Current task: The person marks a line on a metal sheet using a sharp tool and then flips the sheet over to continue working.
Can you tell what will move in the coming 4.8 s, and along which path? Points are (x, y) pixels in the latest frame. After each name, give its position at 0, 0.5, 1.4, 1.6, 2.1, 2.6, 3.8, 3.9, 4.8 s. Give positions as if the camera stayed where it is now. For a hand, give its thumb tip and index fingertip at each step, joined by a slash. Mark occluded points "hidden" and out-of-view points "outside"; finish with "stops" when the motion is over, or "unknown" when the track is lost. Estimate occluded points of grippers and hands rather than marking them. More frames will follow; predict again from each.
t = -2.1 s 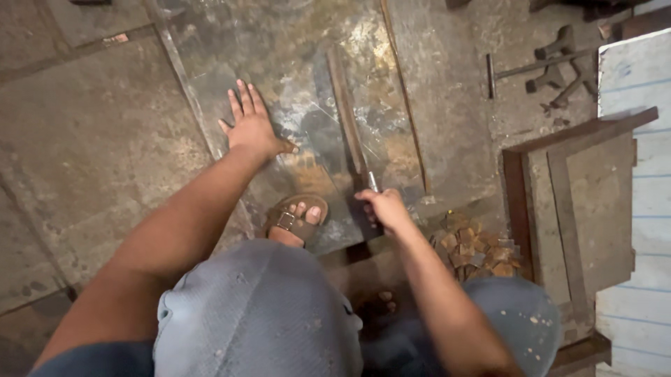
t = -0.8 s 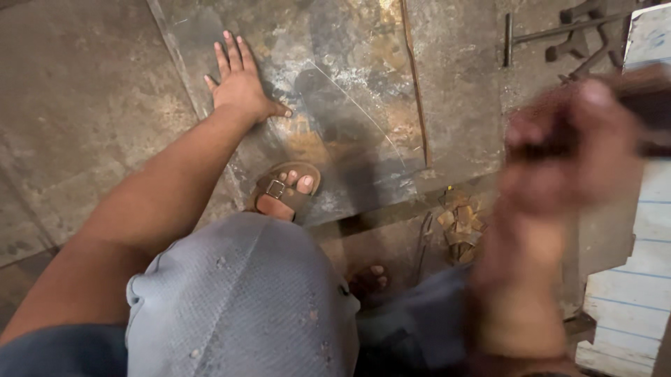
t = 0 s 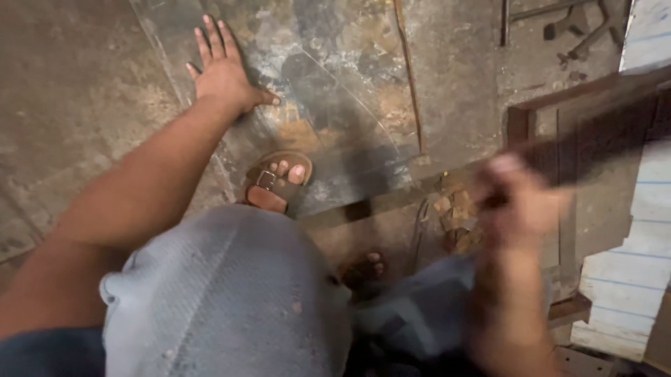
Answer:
long curved metal beating bar with handle: (608, 126) (352, 132) (393, 143) (361, 143) (439, 105) (433, 142) (622, 214) (509, 166) (460, 152)
left hand: (277, 105)/(216, 19) (277, 98)/(215, 13) (279, 96)/(219, 15) (274, 94)/(219, 16) (259, 165)/(264, 102) (359, 143)/(333, 99) (343, 122)/(316, 88) (341, 121)/(313, 86) (337, 119)/(309, 87)
right hand: (497, 169)/(501, 176) (377, 224)/(380, 227) (400, 224)/(401, 228) (381, 219)/(387, 223) (459, 169)/(470, 168) (429, 200)/(430, 211) (545, 217)/(542, 213) (471, 201)/(477, 198) (447, 224)/(451, 229)

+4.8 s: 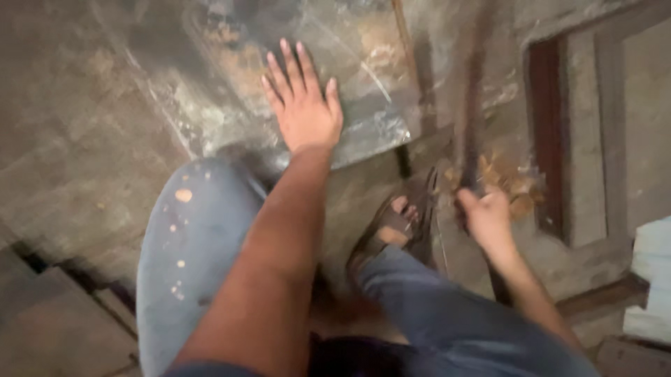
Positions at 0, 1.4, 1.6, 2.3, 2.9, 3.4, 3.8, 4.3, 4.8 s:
long curved metal beating bar with handle: (469, 110) (439, 98) (537, 74) (577, 97) (412, 79) (434, 66) (620, 102) (521, 35) (434, 56)
left hand: (329, 79)/(294, 42) (320, 51)/(285, 6) (322, 51)/(289, 6) (315, 51)/(291, 11) (316, 52)/(291, 11) (309, 47)/(281, 6) (313, 53)/(283, 12) (314, 53)/(286, 11) (311, 54)/(281, 14)
right hand: (455, 191)/(460, 196) (442, 185)/(445, 187) (482, 180)/(488, 185) (514, 158)/(519, 172) (446, 192)/(447, 183) (445, 159)/(452, 170) (544, 125)/(540, 137) (490, 145)/(489, 147) (446, 133)/(446, 143)

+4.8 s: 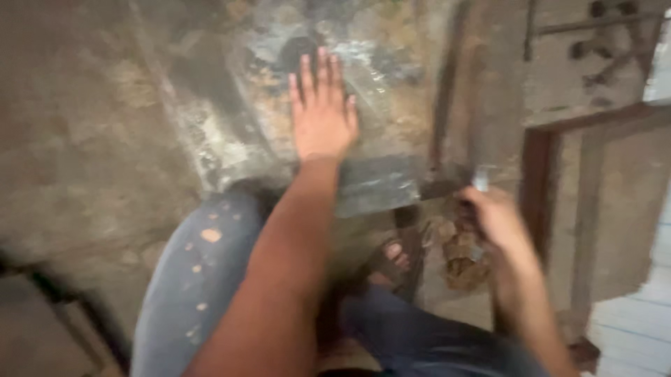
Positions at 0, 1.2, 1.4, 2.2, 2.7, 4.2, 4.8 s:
long curved metal beating bar with handle: (467, 105) (446, 45) (484, 43) (444, 108) (437, 155) outside outside
right hand: (466, 178)/(463, 186) (461, 125)/(480, 125) (482, 151)/(479, 158) (445, 197)/(447, 201) (436, 222)/(436, 225) outside outside

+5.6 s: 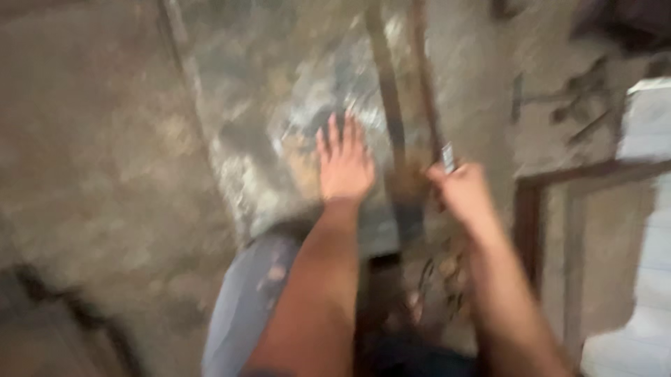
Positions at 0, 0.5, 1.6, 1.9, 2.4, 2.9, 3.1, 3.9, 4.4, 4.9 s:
long curved metal beating bar with handle: (427, 84) (422, 91) (467, 129) (517, 173) (454, 225) (562, 265) (427, 225) outside outside outside
left hand: (365, 152)/(351, 118) (363, 148)/(349, 112) (360, 150)/(347, 116) (361, 146)/(348, 112) (358, 142)/(345, 107) (357, 137)/(344, 103) (356, 138)/(340, 101) (348, 129)/(331, 95) stops
right hand: (427, 161)/(434, 167) (435, 167)/(449, 173) (449, 197)/(448, 205) (480, 257)/(477, 262) (433, 279)/(430, 276) (466, 276)/(479, 279) (427, 293)/(431, 309) (432, 48)/(441, 53) outside/(468, 7) outside

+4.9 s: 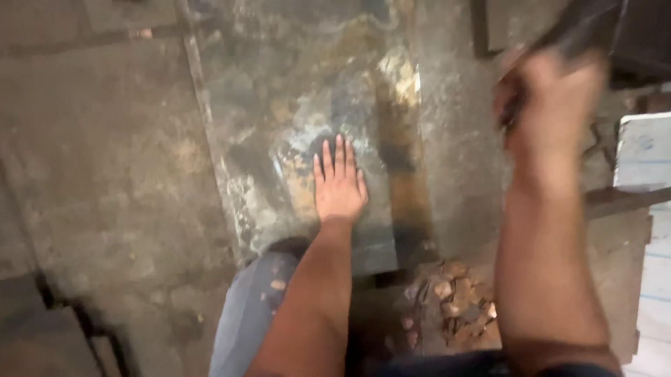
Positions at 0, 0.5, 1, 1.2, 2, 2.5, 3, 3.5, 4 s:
long curved metal beating bar with handle: (577, 26) (402, 37) (411, 19) (411, 122) (482, 241) (503, 241) (503, 241) (498, 242) (518, 279)
left hand: (358, 174)/(344, 143) (358, 175)/(344, 143) (356, 171)/(343, 140) (355, 175)/(341, 144) (384, 205)/(381, 166) (433, 214)/(429, 172) (445, 279)/(445, 238) (368, 226)/(349, 189) (365, 224)/(348, 186)
right hand: (511, 69)/(516, 77) (406, 106)/(411, 112) (414, 92)/(417, 99) (432, 187)/(432, 197) (477, 300)/(472, 300) (446, 339)/(439, 330) (443, 341)/(438, 331) (482, 293)/(479, 289) (486, 333)/(490, 331)

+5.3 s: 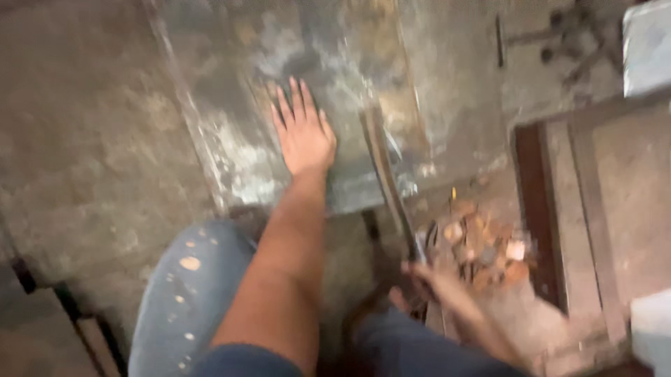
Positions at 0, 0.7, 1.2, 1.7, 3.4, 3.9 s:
long curved metal beating bar with handle: (389, 188) outside outside outside hidden (467, 27)
left hand: (325, 116)/(304, 85) (327, 63)/(304, 29) (324, 55)/(301, 20) (320, 49)/(298, 16) outside outside
right hand: (411, 261)/(420, 264) (434, 57)/(434, 75) outside outside unknown

